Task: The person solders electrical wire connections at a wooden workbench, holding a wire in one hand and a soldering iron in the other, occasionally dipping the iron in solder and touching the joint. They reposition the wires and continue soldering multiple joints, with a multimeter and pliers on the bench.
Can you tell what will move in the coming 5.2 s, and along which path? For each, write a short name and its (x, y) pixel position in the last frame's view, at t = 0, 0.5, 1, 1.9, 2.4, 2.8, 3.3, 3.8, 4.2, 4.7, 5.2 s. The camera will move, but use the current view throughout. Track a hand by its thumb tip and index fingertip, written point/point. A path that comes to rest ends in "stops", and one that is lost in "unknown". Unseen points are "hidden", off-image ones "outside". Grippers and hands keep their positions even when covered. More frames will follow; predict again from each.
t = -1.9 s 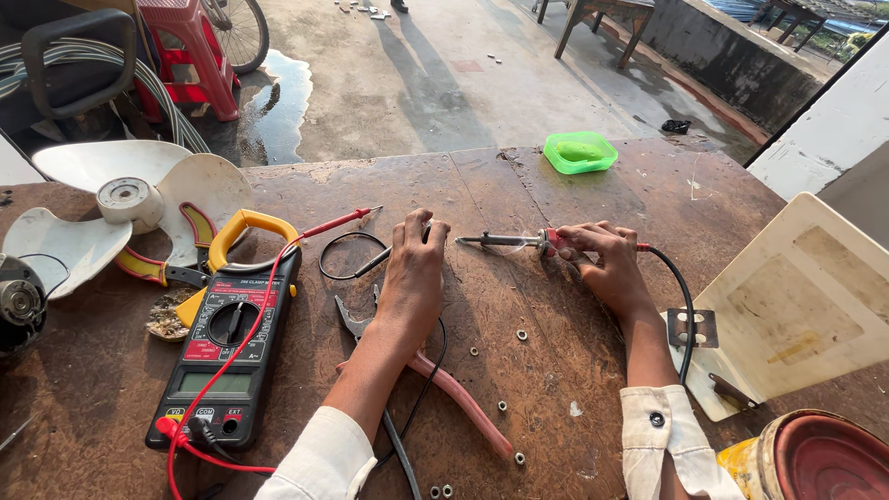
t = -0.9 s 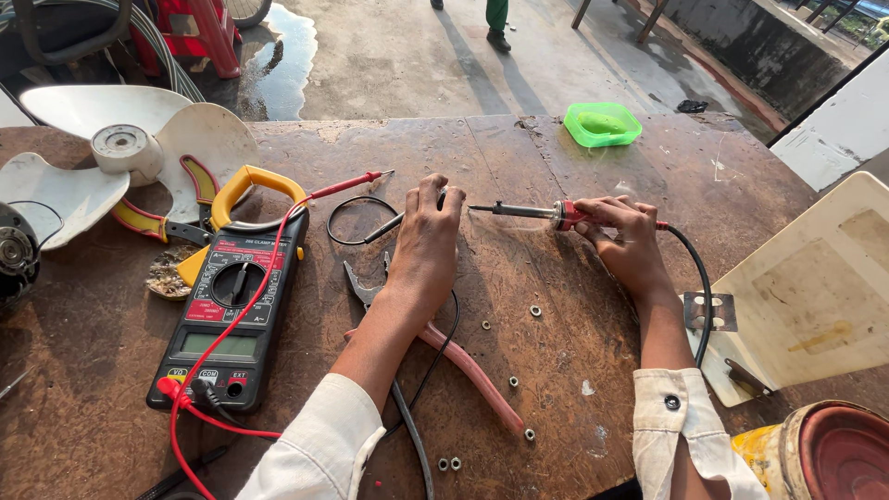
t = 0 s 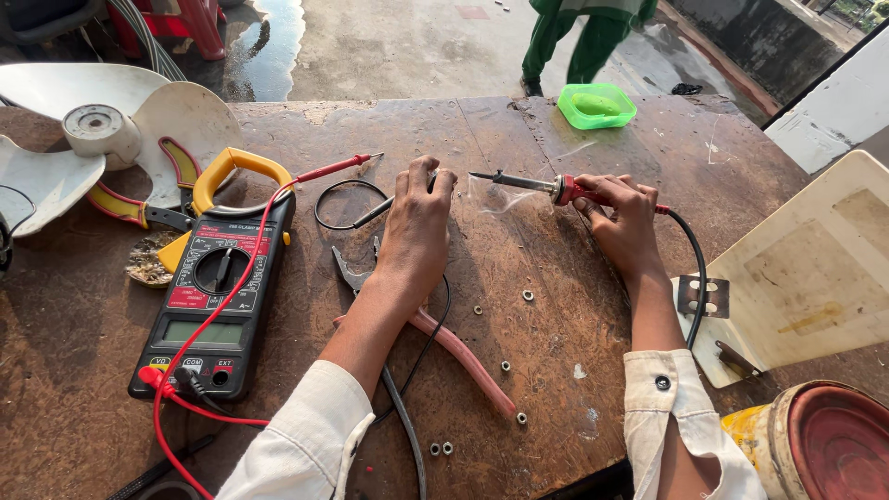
red-handled soldering iron: (565, 190) (567, 190) (565, 191) (558, 198) (554, 204) stops

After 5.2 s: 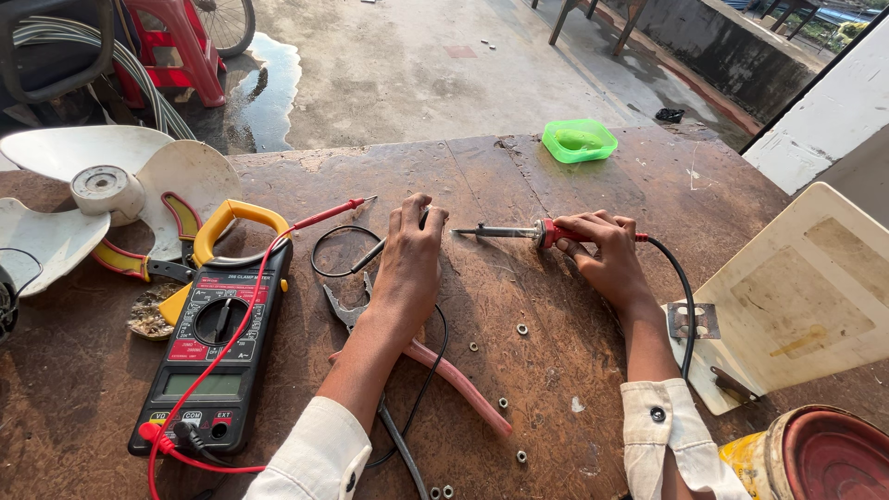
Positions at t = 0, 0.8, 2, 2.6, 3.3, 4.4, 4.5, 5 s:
red-handled soldering iron: (547, 233) (545, 234) (553, 226) (550, 228) (549, 231) (546, 214) (544, 210) (537, 204)
right hand: (560, 245)/(556, 221) (563, 247)/(555, 222) (566, 239)/(563, 215) (561, 242)/(560, 218) (561, 243)/(559, 219) (555, 224)/(556, 206) (555, 220)/(555, 202) (543, 211)/(545, 196)

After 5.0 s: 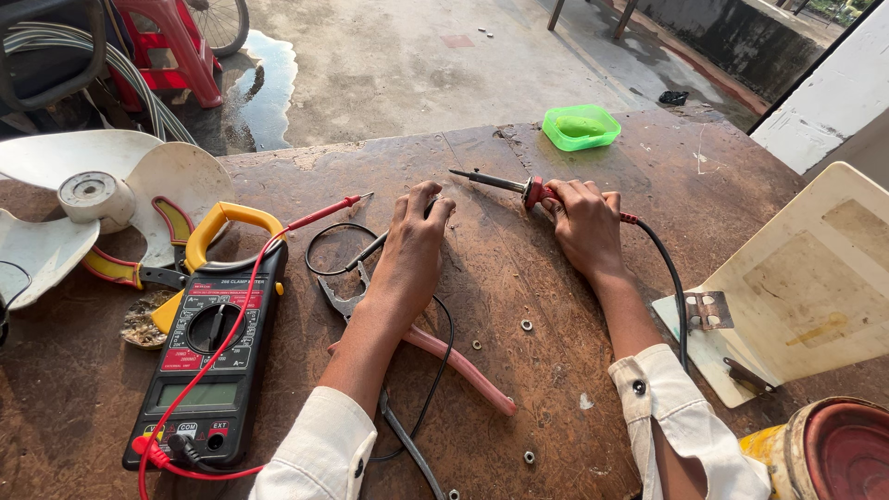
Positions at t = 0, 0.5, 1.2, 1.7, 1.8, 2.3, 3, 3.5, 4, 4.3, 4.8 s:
left hand: (423, 236)/(449, 201) (424, 236)/(449, 200) (425, 237)/(450, 201) (423, 238)/(449, 203) (423, 237)/(449, 203) (420, 241)/(450, 204) (413, 252)/(447, 209) (415, 249)/(449, 207) (413, 248)/(446, 208) (416, 247)/(445, 208) (425, 239)/(438, 202)
right hand: (546, 202)/(548, 186) (563, 209)/(552, 181) (563, 210)/(553, 183) (557, 209)/(551, 185) (560, 211)/(552, 183) (555, 209)/(549, 186) (563, 218)/(554, 190) (560, 215)/(554, 188) (548, 208)/(549, 189) stops

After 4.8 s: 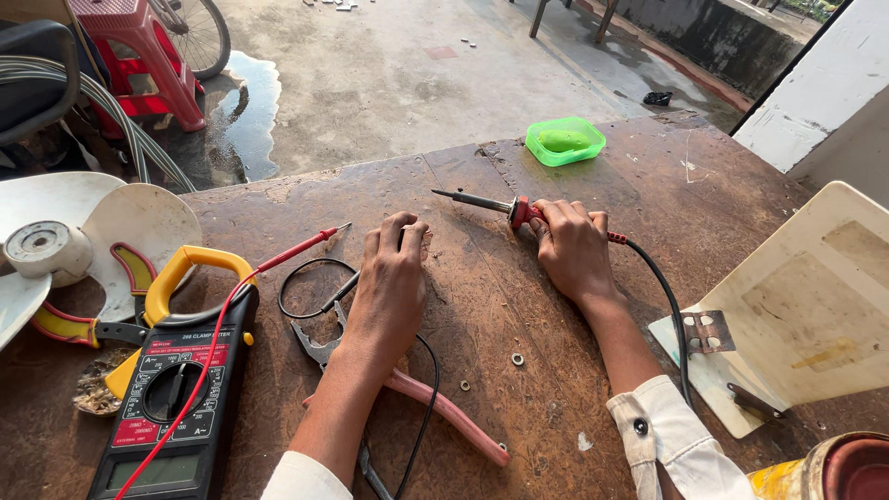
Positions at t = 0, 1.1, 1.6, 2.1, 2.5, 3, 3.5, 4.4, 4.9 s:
red-handled soldering iron: (524, 212) (526, 213) (526, 213) (526, 213) (527, 211) (532, 210) (547, 234) (546, 241) (544, 241)
black test probe with wire: (353, 281) (346, 295) (370, 285) (319, 313) stops
left hand: (411, 263)/(423, 224) (420, 244)/(419, 237) (434, 266)/(430, 256) (406, 267)/(397, 268) (400, 258)/(395, 254) stops
right hand: (541, 228)/(536, 204) (443, 271)/(434, 255) (465, 254)/(461, 244) (466, 253)/(463, 236) (555, 240)/(569, 206) (550, 226)/(556, 203) (554, 248)/(561, 226) (556, 252)/(556, 232) (555, 252)/(555, 232)

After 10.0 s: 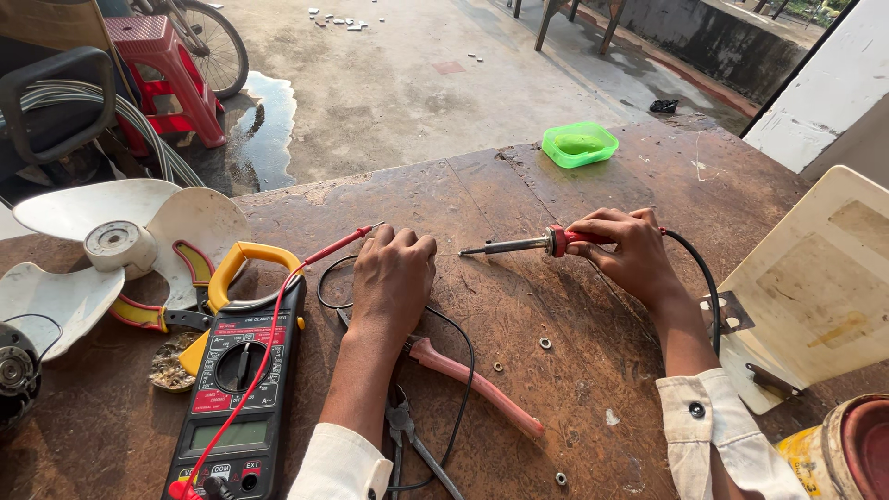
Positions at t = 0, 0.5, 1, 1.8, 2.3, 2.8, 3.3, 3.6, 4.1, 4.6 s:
red-handled soldering iron: (560, 242) (560, 242) (561, 241) (561, 241) (562, 242) (564, 239) (566, 236) (570, 237) (575, 228) (578, 224)
right hand: (569, 251)/(569, 231) (569, 253)/(569, 234) (572, 251)/(570, 233) (571, 252)/(569, 233) (572, 251)/(571, 230) (573, 251)/(574, 230) (575, 250)/(577, 229) (581, 247)/(582, 227) (582, 240)/(587, 222) (584, 236)/(590, 219)

